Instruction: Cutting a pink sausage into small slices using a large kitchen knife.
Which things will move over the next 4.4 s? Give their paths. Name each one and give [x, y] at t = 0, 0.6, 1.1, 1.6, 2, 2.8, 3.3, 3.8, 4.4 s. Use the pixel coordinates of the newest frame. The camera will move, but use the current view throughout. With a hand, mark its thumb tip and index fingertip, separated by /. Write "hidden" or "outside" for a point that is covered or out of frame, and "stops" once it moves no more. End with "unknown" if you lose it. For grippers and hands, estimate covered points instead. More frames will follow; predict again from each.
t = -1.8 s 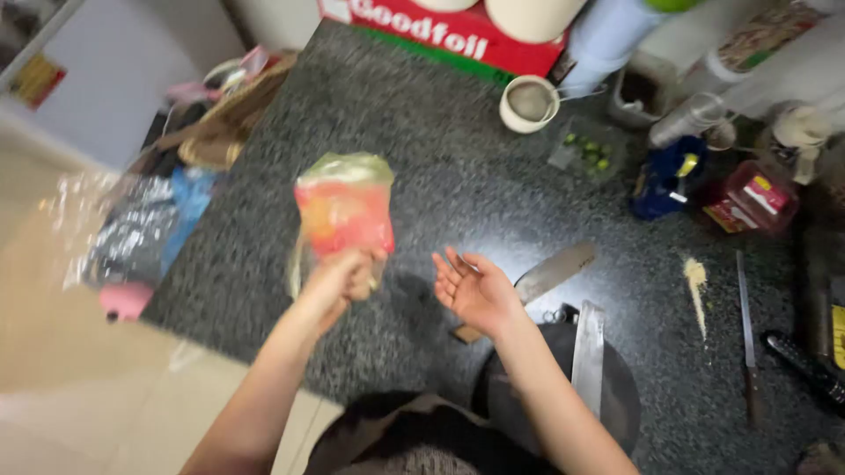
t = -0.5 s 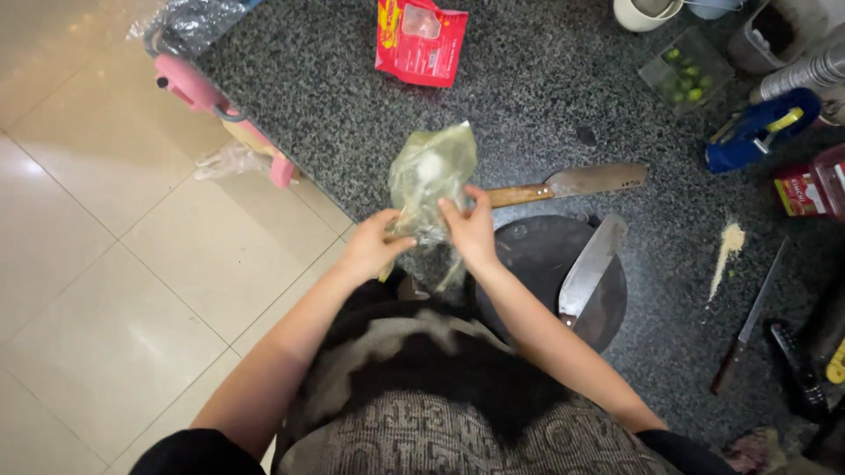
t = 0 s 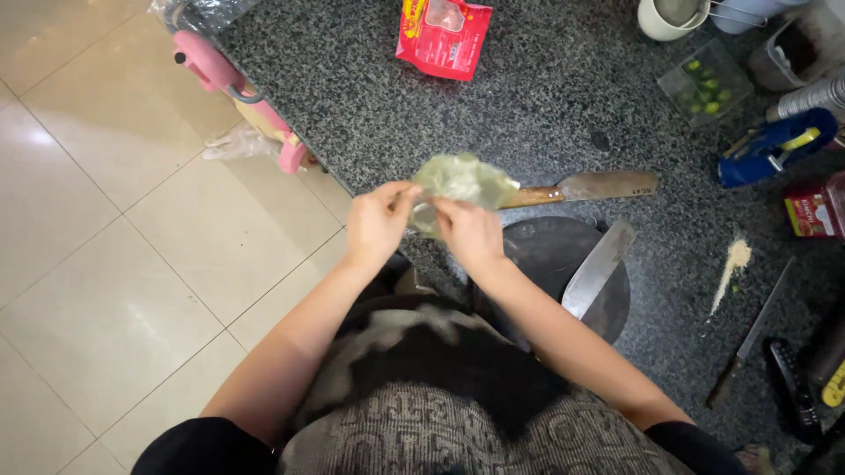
yellow-green plastic bag: [458, 187] [432, 180] [424, 181] [430, 191] [472, 172] [518, 144] [594, 217] [670, 323] [684, 364]
white plastic spoon: [445, 155] [445, 157] [453, 170] [515, 145] outside hidden hidden hidden hidden
left hand: [412, 188]/[410, 185] [400, 205]/[414, 211] [388, 199]/[409, 203] [405, 173]/[404, 183] [440, 153]/[445, 157] [498, 143]/[497, 139] [557, 241]/[559, 240] [666, 235]/[687, 263] [672, 338]/[680, 313]
right hand: [433, 217]/[421, 202] [452, 210]/[429, 194] [439, 218]/[431, 201] [553, 142]/[542, 134] outside [509, 195]/[562, 165] [568, 256]/[595, 242] [697, 371]/[683, 349] [752, 404]/[750, 377]

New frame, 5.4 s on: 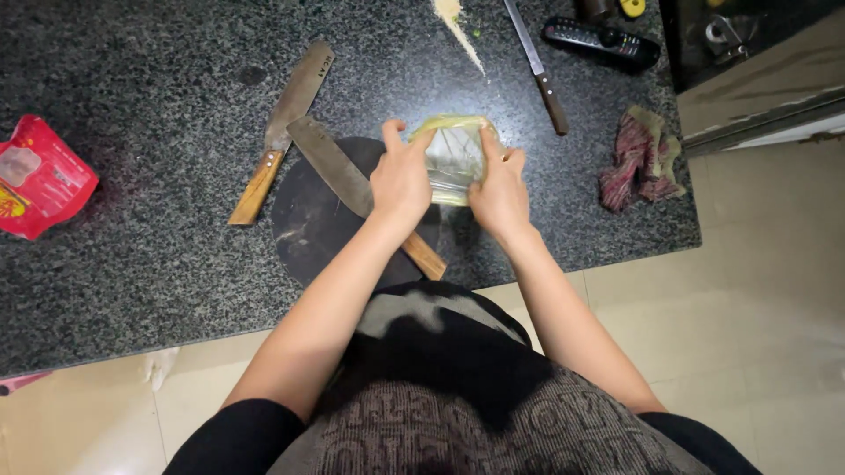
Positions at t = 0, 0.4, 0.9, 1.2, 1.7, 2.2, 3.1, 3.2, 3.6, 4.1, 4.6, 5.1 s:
red sausage packet: [40, 178] [40, 178] [40, 178] [40, 178] [40, 178] [40, 178] [40, 178] [40, 178] [40, 178] outside outside [29, 249]
yellow-green plastic bag: [452, 158] [456, 153] [442, 152] [454, 146] [475, 146] [471, 140] [458, 133] [443, 151] stops
left hand: [419, 161]/[430, 130] [430, 161]/[430, 129] [429, 170]/[433, 134] [450, 168]/[449, 137] [455, 178]/[437, 127] [454, 176]/[423, 133] [377, 143]/[362, 117] [289, 142]/[284, 125] [54, 191]/[41, 184] [12, 182]/[6, 177] [105, 279]/[104, 267] [77, 302]/[83, 291]
right hand: [481, 183]/[485, 130] [486, 159]/[479, 135] [470, 161]/[471, 123] [470, 162]/[476, 129] [463, 185]/[483, 137] [477, 160]/[480, 127] [467, 131]/[471, 109] [434, 139]/[435, 121] [213, 222]/[203, 211] [265, 207]/[268, 177] [155, 257]/[153, 246] [109, 299]/[105, 297]

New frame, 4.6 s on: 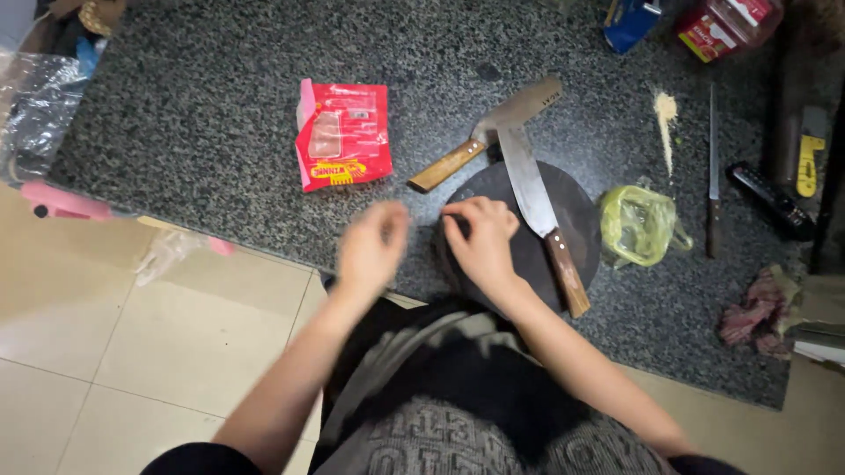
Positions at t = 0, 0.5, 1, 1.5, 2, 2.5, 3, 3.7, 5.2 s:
red sausage packet: [343, 135] [347, 163] [357, 193] [343, 185] [349, 193] [352, 194] [362, 193] stops
large kitchen knife with brown handle: [541, 218] [541, 218] [541, 218] [541, 218] [541, 218] [541, 218] [541, 218] [577, 277] [595, 450]
pink sausage: hidden hidden hidden hidden hidden hidden [418, 224] [540, 287] [652, 286]
left hand: [397, 217]/[398, 207] [345, 221]/[347, 213] [360, 234]/[352, 231] [353, 228]/[348, 226] [362, 238]/[362, 231] [369, 240]/[364, 234] [428, 245]/[419, 228] [562, 309]/[560, 287] [754, 414]/[787, 406]
right hand: [448, 219]/[449, 210] [395, 235]/[392, 231] [388, 237]/[384, 227] [526, 228]/[541, 210] [479, 243]/[492, 225] [393, 225]/[402, 225] [471, 238]/[487, 222] [598, 358]/[617, 349] outside

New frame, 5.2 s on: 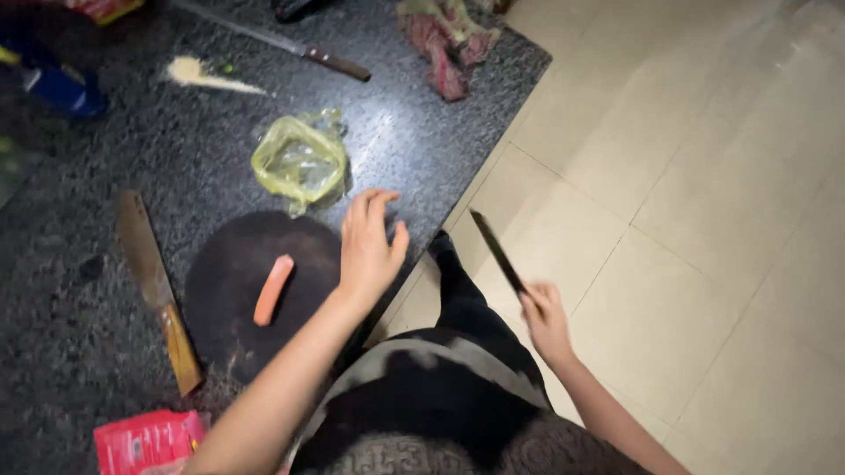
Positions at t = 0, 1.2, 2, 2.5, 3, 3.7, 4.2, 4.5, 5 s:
large kitchen knife with brown handle: [506, 264] [513, 215] [507, 58] [498, 188] [514, 213] [498, 207] [371, 163] [249, 242] [192, 294]
red striped and olive rag: [449, 40] [397, 151] [394, 150] [400, 140] [415, 133] [414, 129] [380, 171] stops
left hand: [402, 223]/[396, 195] [420, 139]/[405, 132] [418, 138]/[404, 131] [421, 135]/[407, 127] [427, 140]/[404, 112] [412, 145]/[405, 137] [238, 402]/[226, 363] [245, 384]/[239, 377] [260, 281]/[256, 281]
right hand: [521, 293]/[519, 276] [527, 239]/[517, 230] [513, 123]/[506, 118] [516, 215]/[503, 218] [525, 252]/[524, 237] [522, 234]/[514, 221] [429, 172]/[421, 163] [348, 238]/[348, 227] [312, 269]/[297, 249]

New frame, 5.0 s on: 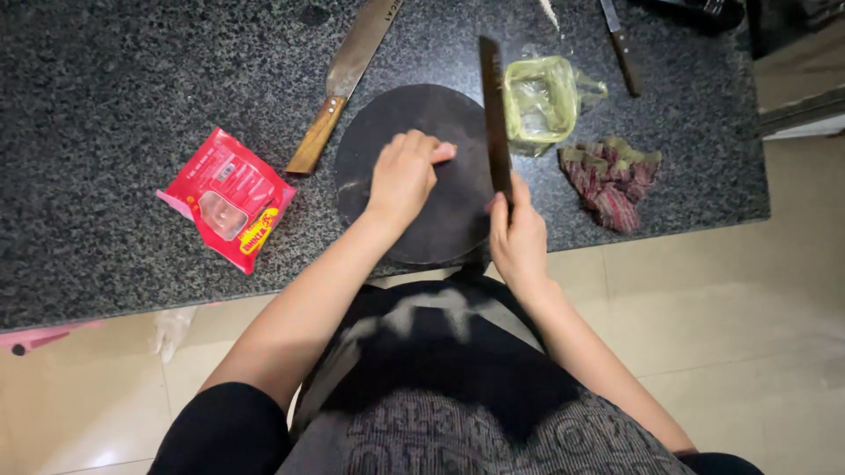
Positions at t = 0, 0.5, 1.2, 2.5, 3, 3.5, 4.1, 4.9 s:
large kitchen knife with brown handle: [499, 145] [439, 161] [442, 150] [523, 179] [491, 160] [443, 171] [444, 173] [431, 151]
pink sausage: [433, 154] [432, 149] [433, 147] [457, 150] [436, 163] [427, 161] stops
left hand: [443, 157]/[440, 153] [439, 153]/[433, 156] [430, 157]/[431, 156] [453, 142]/[453, 132] [442, 139]/[434, 140] [429, 171]/[434, 158] [426, 170]/[429, 164] [426, 173]/[428, 169]
right hand: [500, 195]/[504, 169] [464, 216]/[464, 178] [464, 209]/[463, 171] [524, 235]/[531, 208] [497, 224]/[502, 191] [462, 233]/[466, 193] [466, 237]/[469, 199] [454, 213]/[456, 178]

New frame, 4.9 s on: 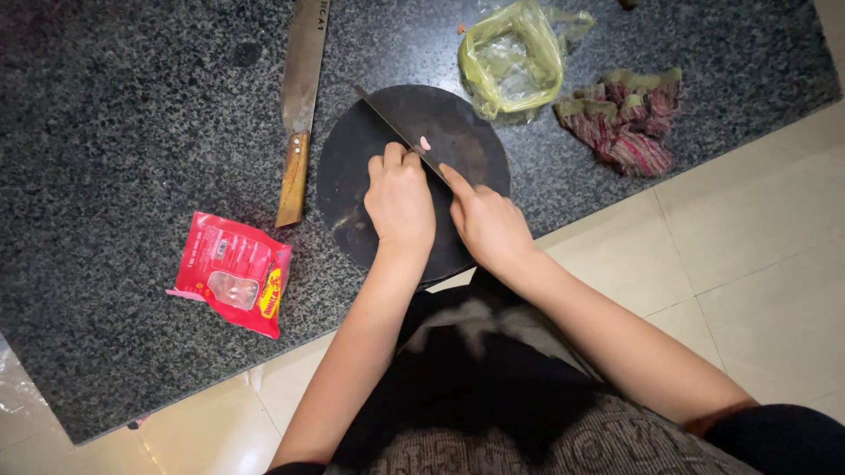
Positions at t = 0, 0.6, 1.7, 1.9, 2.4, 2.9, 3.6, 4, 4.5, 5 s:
large kitchen knife with brown handle: [413, 146] [429, 164] [424, 164] [410, 146] [438, 177] [416, 154] [424, 164] [421, 162] [420, 162] [433, 176]
right hand: [457, 204]/[448, 166] [474, 220]/[463, 183] [468, 218]/[458, 181] [452, 201]/[442, 164] [482, 230]/[470, 192] [461, 208]/[450, 172] [469, 217]/[458, 181] [469, 217]/[457, 181] [466, 216]/[456, 179] [483, 233]/[470, 194]

